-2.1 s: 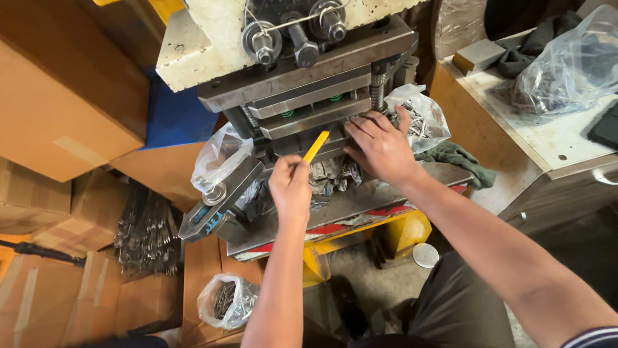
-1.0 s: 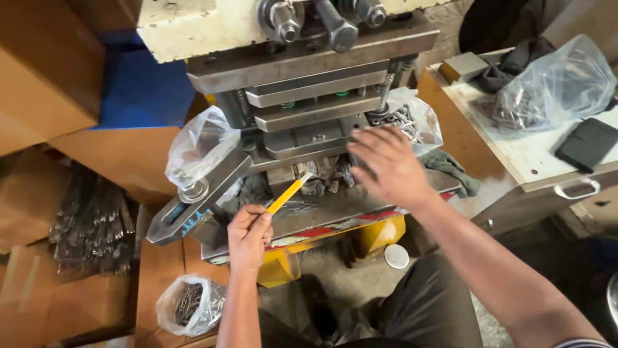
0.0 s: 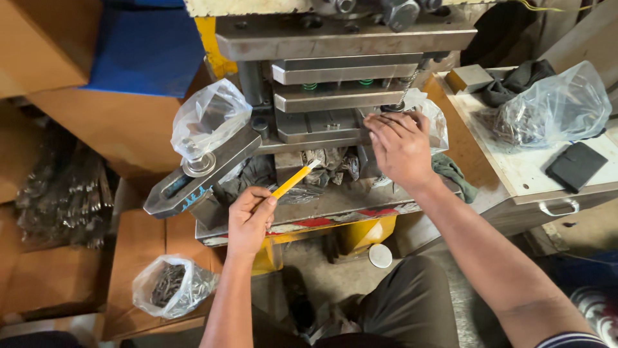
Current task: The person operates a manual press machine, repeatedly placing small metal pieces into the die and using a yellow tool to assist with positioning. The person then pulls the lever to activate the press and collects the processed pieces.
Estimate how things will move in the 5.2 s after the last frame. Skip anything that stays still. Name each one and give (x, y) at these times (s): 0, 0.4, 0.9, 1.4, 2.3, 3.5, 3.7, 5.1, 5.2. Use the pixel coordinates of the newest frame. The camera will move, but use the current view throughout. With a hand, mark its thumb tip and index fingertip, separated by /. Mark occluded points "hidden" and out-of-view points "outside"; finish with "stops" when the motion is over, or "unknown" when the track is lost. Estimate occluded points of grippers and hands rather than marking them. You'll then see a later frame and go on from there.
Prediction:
right hand: (372, 135)/(367, 121) (338, 140)/(358, 99) (333, 129)/(357, 90) (332, 134)/(358, 88) (334, 135)/(357, 88) (417, 181)/(419, 172) (409, 188)/(410, 166) (365, 137)/(365, 124) (344, 131)/(346, 108)

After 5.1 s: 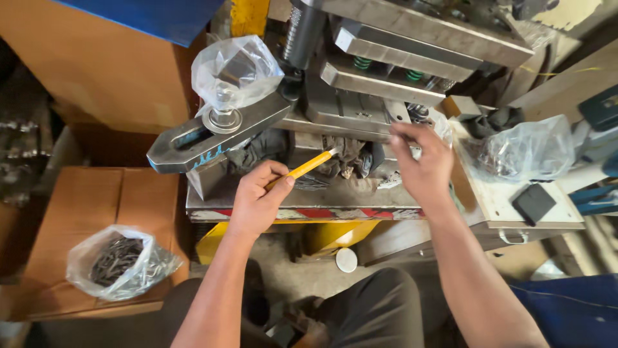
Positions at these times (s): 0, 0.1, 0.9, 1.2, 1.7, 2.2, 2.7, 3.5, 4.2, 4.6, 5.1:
right hand: (393, 141)/(397, 128) (375, 130)/(382, 109) (350, 110)/(368, 86) (350, 117)/(373, 84) (351, 119)/(375, 88) (347, 129)/(380, 83) (357, 129)/(390, 88) (391, 182)/(391, 175) (391, 189)/(390, 195) (399, 186)/(392, 195) (398, 187)/(392, 198)

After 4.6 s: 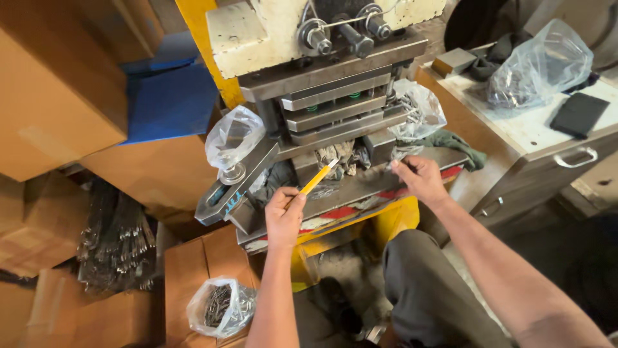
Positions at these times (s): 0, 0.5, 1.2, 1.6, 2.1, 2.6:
yellow tool with metal tip: (316, 180) (314, 188) (331, 129) (336, 128) (294, 186) (292, 192)
small thin metal piece: (391, 165) (397, 164) hidden hidden hidden (364, 117)
left hand: (303, 196)/(300, 196) (300, 203)/(298, 202) (324, 139)/(322, 140) (330, 138)/(327, 138) (280, 207)/(277, 205) (277, 213)/(275, 208)
right hand: (397, 165)/(396, 174) (396, 166)/(396, 177) (389, 183)/(396, 184) (390, 188)/(396, 188) (360, 148)/(362, 113) (374, 127)/(373, 122)

